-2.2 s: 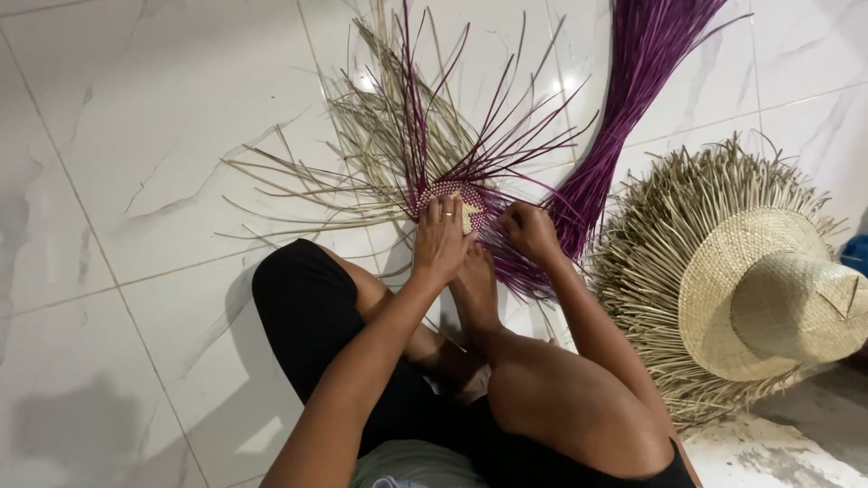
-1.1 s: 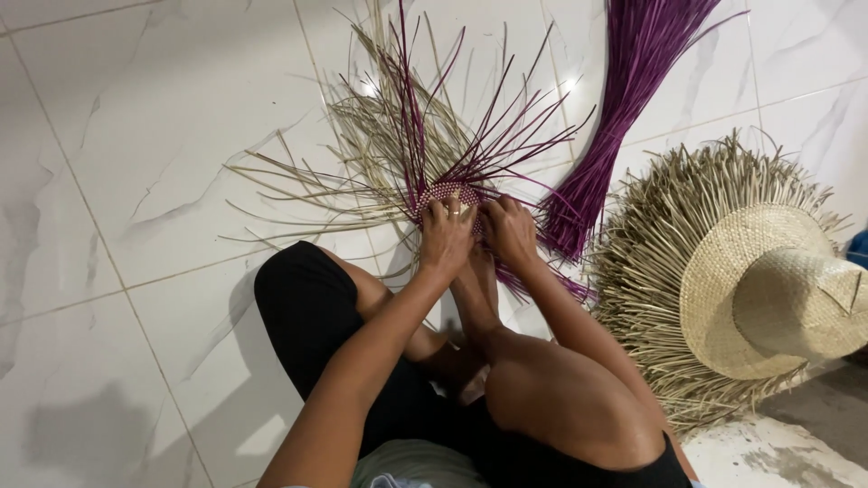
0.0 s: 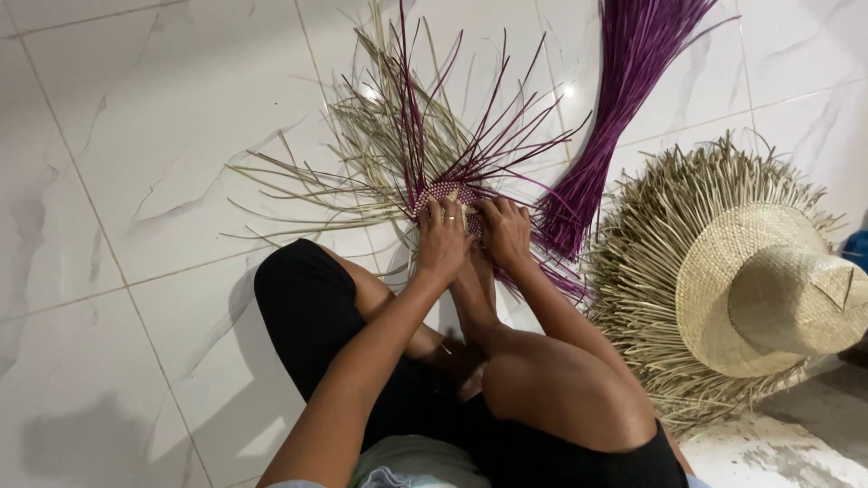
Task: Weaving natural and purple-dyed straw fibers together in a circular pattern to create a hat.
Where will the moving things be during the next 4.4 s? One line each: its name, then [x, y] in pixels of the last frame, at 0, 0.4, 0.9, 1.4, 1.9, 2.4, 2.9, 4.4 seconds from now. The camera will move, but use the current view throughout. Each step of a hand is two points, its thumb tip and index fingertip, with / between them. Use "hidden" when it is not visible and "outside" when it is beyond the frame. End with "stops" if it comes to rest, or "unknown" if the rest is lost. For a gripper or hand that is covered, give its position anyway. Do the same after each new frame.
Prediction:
purple and natural straw weaving: [450, 211] [449, 213] [450, 212] [465, 209] [462, 207] [461, 202] [467, 205] [457, 203]
left hand: [471, 235]/[455, 203] [406, 234]/[398, 217] [426, 223]/[418, 221] [438, 208]/[432, 208] [434, 216]/[429, 211] [435, 210]/[430, 204] [440, 211]/[436, 210] [429, 217]/[428, 211]
right hand: [479, 217]/[477, 206] [481, 217]/[479, 209] [490, 232]/[502, 228] [495, 245]/[505, 240] [445, 229]/[445, 224] [435, 202]/[433, 197] [431, 207]/[431, 201] [445, 217]/[452, 217]

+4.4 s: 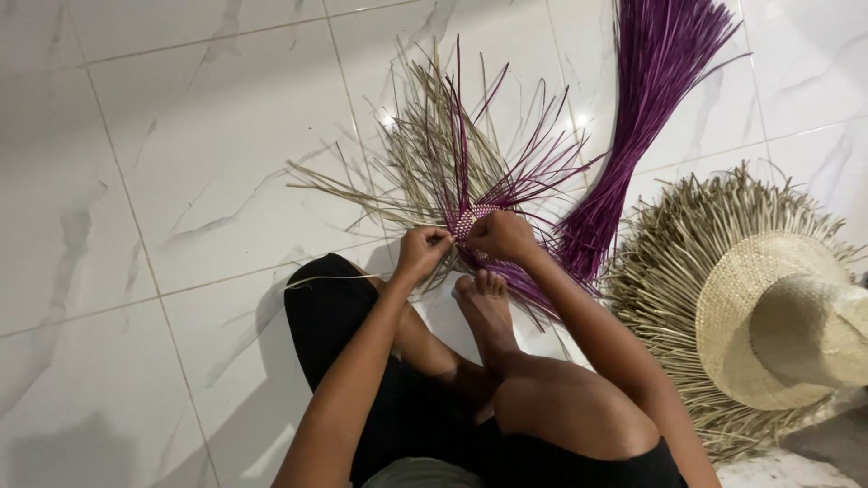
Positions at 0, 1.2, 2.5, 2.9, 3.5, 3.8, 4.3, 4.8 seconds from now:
purple and natural straw weaving: [480, 230] [478, 240] [469, 237] [467, 244] [468, 244] [474, 246] [479, 238] [477, 246]
right hand: [469, 243]/[475, 243] [500, 229]/[496, 219] [455, 246]/[452, 244] [450, 218]/[450, 217] [459, 215]/[460, 212] [451, 228]/[452, 228] [470, 262]/[470, 258] [457, 244]/[456, 235]

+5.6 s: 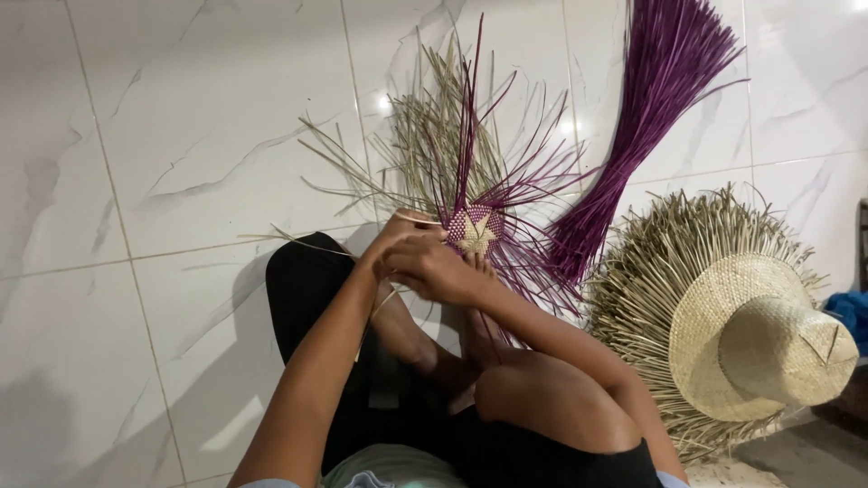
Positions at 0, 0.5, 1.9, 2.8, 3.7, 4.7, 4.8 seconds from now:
left hand: [440, 237]/[435, 242] [441, 232]/[441, 228] [446, 224]/[446, 222] [446, 227]/[440, 220] [450, 233]/[447, 233] [439, 228]/[437, 223] [438, 228]/[436, 223]
right hand: [386, 276]/[385, 275] [446, 237]/[445, 227] [448, 214]/[453, 214] [449, 220]/[449, 217] [383, 279]/[389, 278] [445, 217]/[448, 211] [443, 222]/[445, 212]

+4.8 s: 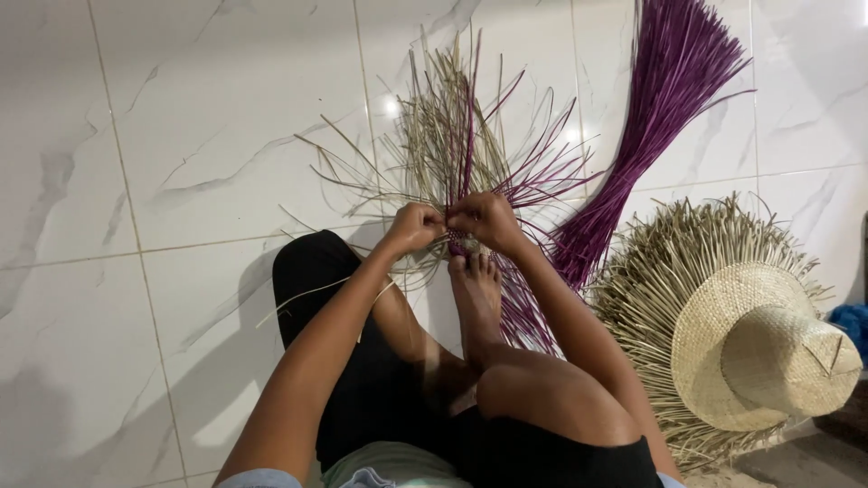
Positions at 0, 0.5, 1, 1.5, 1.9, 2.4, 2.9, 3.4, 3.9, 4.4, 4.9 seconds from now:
purple and natural straw weaving: [471, 236] [470, 236] [467, 234] [469, 233] [468, 235] [471, 229] [474, 229] [481, 231] [483, 231] [501, 243] [508, 244]
left hand: [444, 232]/[443, 227] [442, 227]/[445, 226] [445, 227]/[443, 224] [445, 227]/[446, 227] [443, 227]/[443, 225] [445, 227]/[445, 227] [436, 222]/[434, 220] [453, 222]/[445, 231] [457, 232]/[448, 232] [475, 241]/[465, 240] [457, 236]/[443, 228]
right hand: [450, 225]/[452, 216] [452, 229]/[463, 233] [447, 210]/[454, 209] [451, 233]/[458, 231] [449, 210]/[456, 207] [454, 233]/[464, 240] [448, 245]/[455, 249] [455, 260]/[464, 254] [573, 374]/[571, 368] [585, 436]/[588, 434] [635, 406]/[620, 414]

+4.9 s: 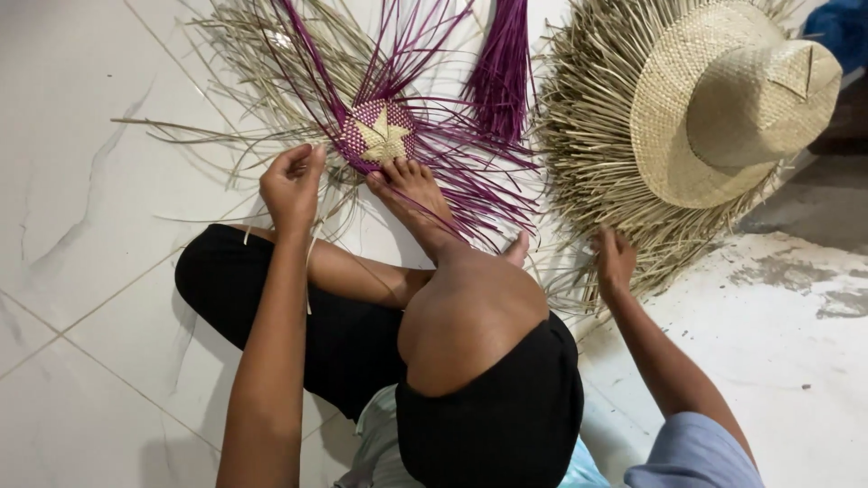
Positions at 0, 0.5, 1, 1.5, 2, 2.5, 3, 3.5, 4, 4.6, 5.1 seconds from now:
natural straw strand: hidden hidden hidden hidden hidden hidden hidden [582, 266] [586, 262] [414, 138] [446, 91]
left hand: [325, 150]/[309, 148] [312, 161]/[295, 153] [326, 186]/[286, 160] [329, 185]/[294, 159] [325, 186]/[297, 160] [327, 187]/[301, 162] [323, 184]/[296, 159] [320, 187]/[293, 162] [319, 187]/[292, 164] [402, 162]/[412, 139] [383, 154]/[385, 169]
right hand: [603, 225]/[595, 238] [549, 214]/[549, 217] [686, 219]/[690, 224] [581, 248]/[611, 249] [639, 278]/[651, 285] [643, 279]/[648, 284] [654, 263]/[672, 257] [578, 265]/[587, 270] [585, 258]/[589, 260] [420, 148]/[439, 147] [552, 11]/[556, 8]

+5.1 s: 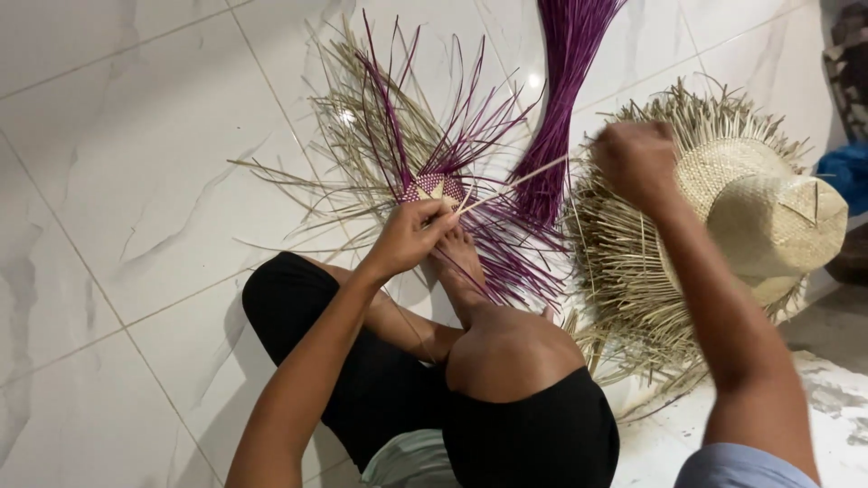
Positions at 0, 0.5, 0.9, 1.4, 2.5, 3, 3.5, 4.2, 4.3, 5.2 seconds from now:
natural straw strand: [513, 183] [513, 189] [558, 134] [453, 157] [572, 180] [629, 209] [582, 206] [565, 194] [568, 194] [586, 178]
natural straw strand: hidden hidden hidden [421, 173] hidden [161, 259] [181, 228] [187, 220] [187, 220] [194, 226]
left hand: [459, 221]/[458, 233] [503, 209]/[510, 217] [413, 139]/[422, 139] [449, 179]/[452, 177] [211, 197]/[213, 218] [215, 302]/[215, 303] [242, 292]/[245, 293] [237, 304]/[236, 300] stops
right hand: [602, 138]/[605, 137] [540, 155]/[522, 158] [573, 112]/[567, 108] [448, 167]/[448, 163] [602, 134]/[610, 134] [613, 227]/[609, 241] [580, 182]/[581, 178] [559, 173]/[560, 176] [566, 169]/[566, 172] [585, 158]/[586, 162]

